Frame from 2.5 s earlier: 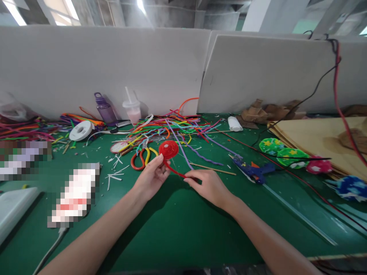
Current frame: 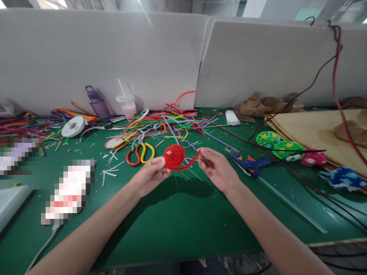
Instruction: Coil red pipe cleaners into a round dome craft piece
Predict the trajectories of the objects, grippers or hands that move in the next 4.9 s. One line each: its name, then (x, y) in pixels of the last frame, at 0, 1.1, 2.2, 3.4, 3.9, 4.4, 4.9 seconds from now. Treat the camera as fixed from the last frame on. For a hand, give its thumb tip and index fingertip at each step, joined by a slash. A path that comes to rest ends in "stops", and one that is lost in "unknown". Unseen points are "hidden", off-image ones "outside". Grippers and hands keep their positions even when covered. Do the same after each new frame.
red pipe cleaner coil on wire spokes: (174, 157) (181, 167) (183, 177) (187, 203) (186, 204) (188, 168) (186, 157)
left hand: (167, 162)/(167, 164) (172, 169)/(172, 173) (174, 177)/(174, 180) (176, 200)/(175, 203) (175, 199)/(177, 203) (165, 151)/(167, 156) (176, 163)/(174, 159)
right hand: (200, 149)/(198, 152) (204, 151)/(203, 153) (199, 158)/(199, 163) (196, 182)/(195, 186) (192, 183)/(190, 186) (198, 161)/(198, 162) (194, 165)/(189, 165)

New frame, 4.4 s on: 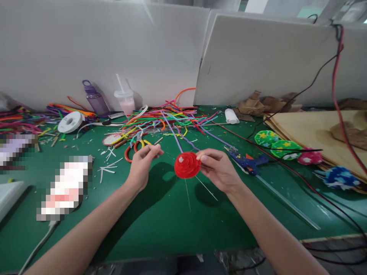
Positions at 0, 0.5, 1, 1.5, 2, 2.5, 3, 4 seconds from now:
red pipe cleaner coil on wire spokes: (187, 165) (185, 154) (176, 153) (175, 152) (176, 152) (175, 152) (176, 154) (177, 155)
left hand: (163, 148)/(166, 153) (175, 160)/(173, 156) (176, 162)/(166, 154) (176, 161)/(163, 155) (177, 162)/(164, 154) (176, 161)/(163, 155) (179, 162)/(164, 159) (179, 164)/(164, 162)
right hand: (197, 158)/(197, 160) (193, 162)/(188, 162) (187, 161)/(183, 163) (184, 160)/(183, 163) (187, 160)/(186, 161) (186, 161)/(186, 161) (186, 163)/(185, 174) (182, 165)/(182, 165)

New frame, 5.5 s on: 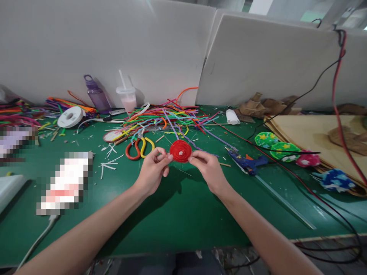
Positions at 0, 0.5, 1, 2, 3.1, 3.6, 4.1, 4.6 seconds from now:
red pipe cleaner coil on wire spokes: (181, 151) (180, 151) (181, 151) (182, 150) (183, 154) (187, 153) stops
left hand: (177, 155)/(165, 156) (175, 155)/(164, 154) (177, 155)/(165, 156) (176, 153)/(165, 154) (177, 162)/(182, 149) (175, 167)/(194, 163) (174, 167)/(194, 165) (175, 163)/(193, 160)
right hand: (188, 158)/(187, 160) (188, 156)/(187, 158) (190, 156)/(189, 156) (188, 158)/(187, 161) (197, 152)/(191, 147) (195, 154)/(189, 150) (193, 155)/(194, 157) (193, 157)/(194, 159)

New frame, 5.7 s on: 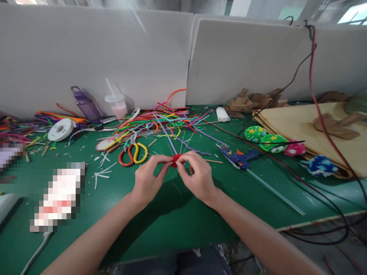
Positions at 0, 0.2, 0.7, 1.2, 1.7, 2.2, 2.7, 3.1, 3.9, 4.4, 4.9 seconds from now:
red pipe cleaner coil on wire spokes: (175, 160) (175, 159) (175, 163) (177, 164) (174, 162) (176, 164) (176, 165) (176, 165) (177, 165) (178, 165) (163, 154)
blue hot glue gun: (239, 158) (239, 158) (239, 158) (237, 159) (225, 181) (213, 190) (210, 189) (210, 189) (210, 188) (212, 184) (227, 150)
left hand: (170, 163)/(171, 160) (169, 163)/(169, 162) (162, 167)/(163, 175) (165, 169)/(161, 180) (162, 170)/(161, 182) (162, 176)/(162, 187) (163, 178)/(164, 189) (164, 178)/(164, 189) (164, 177)/(163, 187) (164, 175)/(162, 188) (156, 158)/(151, 165)
right hand: (180, 162)/(178, 166) (180, 163)/(177, 166) (237, 148)/(226, 146) (247, 156)/(235, 153) (242, 180)/(224, 169) (233, 184)/(214, 178) (231, 183)/(214, 179) (231, 183)/(214, 179) (233, 183)/(216, 180) (235, 182)/(218, 178) (243, 157)/(235, 148)

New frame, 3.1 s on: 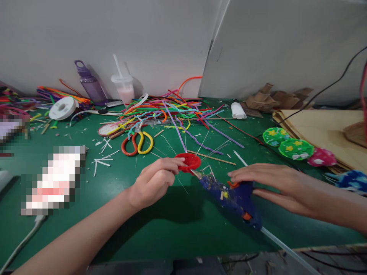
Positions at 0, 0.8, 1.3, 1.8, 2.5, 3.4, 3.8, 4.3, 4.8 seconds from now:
red pipe cleaner coil on wire spokes: (188, 162) (189, 162) (190, 162) (173, 146) (181, 153) (182, 154) (184, 155) (183, 154) (181, 153)
blue hot glue gun: (233, 198) (235, 198) (240, 194) (255, 151) (242, 152) stops
thin wooden stick: (214, 159) (214, 159) (214, 159) (214, 159) (208, 154) (206, 158) (224, 141) (233, 117) (213, 137)
left hand: (171, 175)/(171, 188) (172, 173)/(171, 186) (173, 172)/(170, 187) (165, 150)/(158, 158) (168, 159)/(166, 168) (171, 159)/(167, 169) (170, 161)/(168, 172) stops
right hand: (251, 191)/(230, 183) (253, 190)/(233, 184) (256, 189)/(235, 182) (265, 160)/(256, 149) (216, 157)/(212, 156) (214, 168)/(211, 169) (226, 161)/(227, 157) (231, 138)/(229, 138) (224, 148)/(221, 149)

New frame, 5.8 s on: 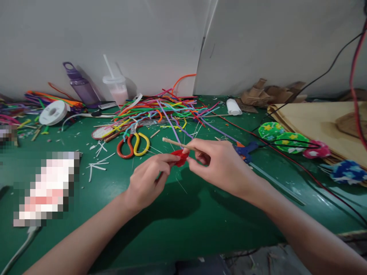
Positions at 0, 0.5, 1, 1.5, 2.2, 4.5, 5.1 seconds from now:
red pipe cleaner coil on wire spokes: (180, 157) (180, 157) (179, 156) (179, 156) (178, 154) (167, 144) (152, 135)
thin wooden stick: (181, 145) (204, 139) (206, 149) (199, 159) (199, 160) (274, 153) (193, 159)
left hand: (168, 167)/(168, 177) (168, 166)/(168, 177) (165, 164)/(167, 174) (168, 165)/(168, 172) (167, 165)/(168, 175) (158, 145)/(146, 143) (143, 137)/(131, 137)
right hand: (191, 159)/(187, 158) (210, 157)/(204, 126) (212, 156)/(207, 163) (203, 166)/(201, 172) (204, 166)/(201, 173) (272, 111)/(250, 115) (197, 127)/(192, 117)

